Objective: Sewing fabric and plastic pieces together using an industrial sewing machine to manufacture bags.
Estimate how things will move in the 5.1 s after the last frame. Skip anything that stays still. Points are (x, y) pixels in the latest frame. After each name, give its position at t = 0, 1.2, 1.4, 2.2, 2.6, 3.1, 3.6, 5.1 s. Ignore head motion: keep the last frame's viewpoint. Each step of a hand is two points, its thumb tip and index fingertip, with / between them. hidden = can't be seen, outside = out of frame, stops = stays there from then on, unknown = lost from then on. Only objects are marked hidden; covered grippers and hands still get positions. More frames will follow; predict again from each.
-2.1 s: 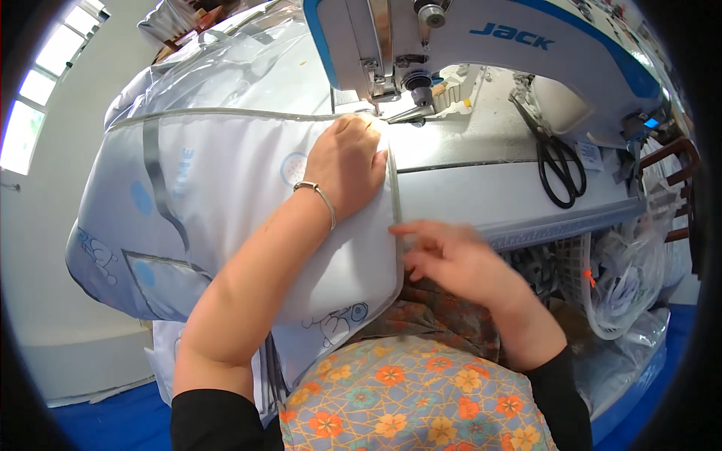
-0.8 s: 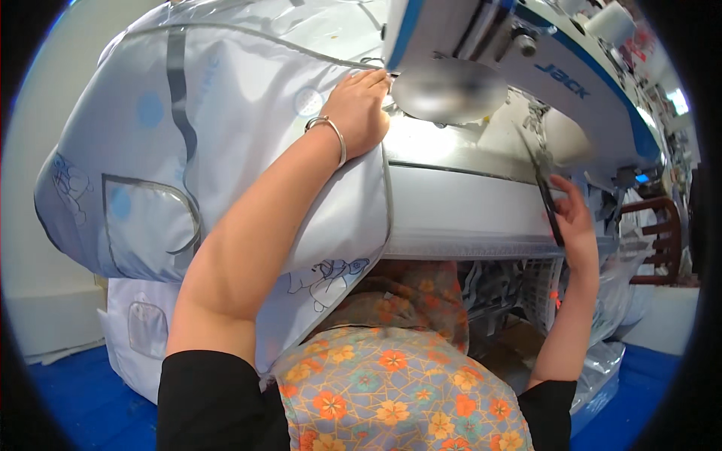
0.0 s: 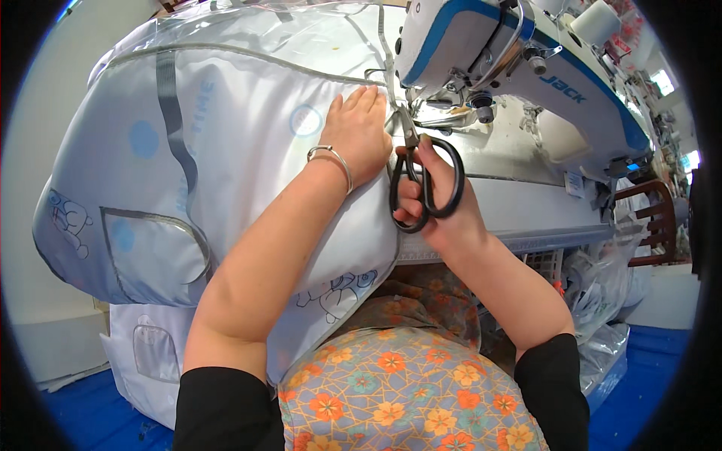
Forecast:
white printed bag with gray trim and straps: (231, 163) (224, 189) (221, 194) (228, 206) (229, 208) (231, 207) (230, 201) (192, 78)
black-handled scissors: (419, 163) (538, 189) stops
left hand: (378, 130)/(377, 96) (345, 188)/(360, 165) (344, 190)/(358, 170) (354, 188)/(366, 182) (364, 195)/(375, 187) (366, 198)/(375, 192) (363, 199)/(370, 197) unknown
right hand: (429, 135)/(399, 155) (388, 160)/(381, 147) (380, 164)/(380, 152) (383, 174)/(373, 153) (368, 175)/(369, 174) (368, 167)/(371, 174) (422, 135)/(412, 129) (253, 232)/(257, 220)

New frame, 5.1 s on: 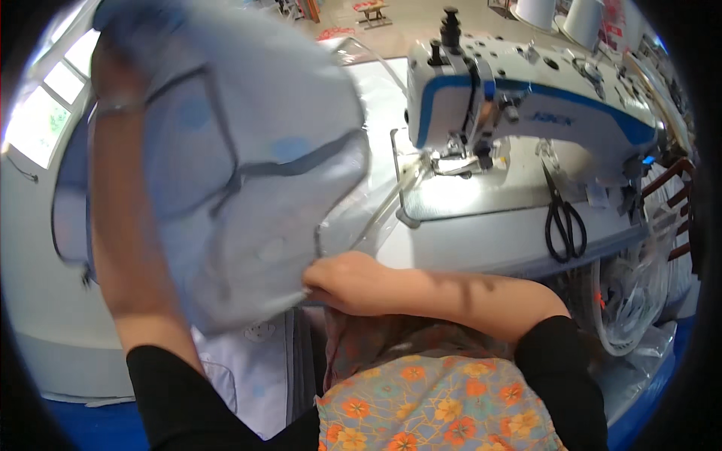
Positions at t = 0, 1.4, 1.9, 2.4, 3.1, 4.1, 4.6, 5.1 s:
white fabric panel with clear pocket: (243, 378) (232, 372) (233, 375) (192, 239) (298, 220) (300, 237) (300, 238) (200, 407)
clear plastic sheet: (632, 372) (632, 372) (632, 372) (632, 372) (615, 398) (609, 406) hidden (583, 143)
left hand: (131, 33)/(142, 17) (270, 344)/(266, 339) (256, 360)/(257, 359) (224, 154)/(211, 140) (348, 130)/(346, 116) (334, 213)/(342, 188) (395, 253)/(414, 226) unknown
right hand: (311, 289)/(314, 278) (423, 276)/(377, 263) (389, 299)/(351, 282) (325, 335)/(321, 310) (564, 420)/(576, 409) unknown

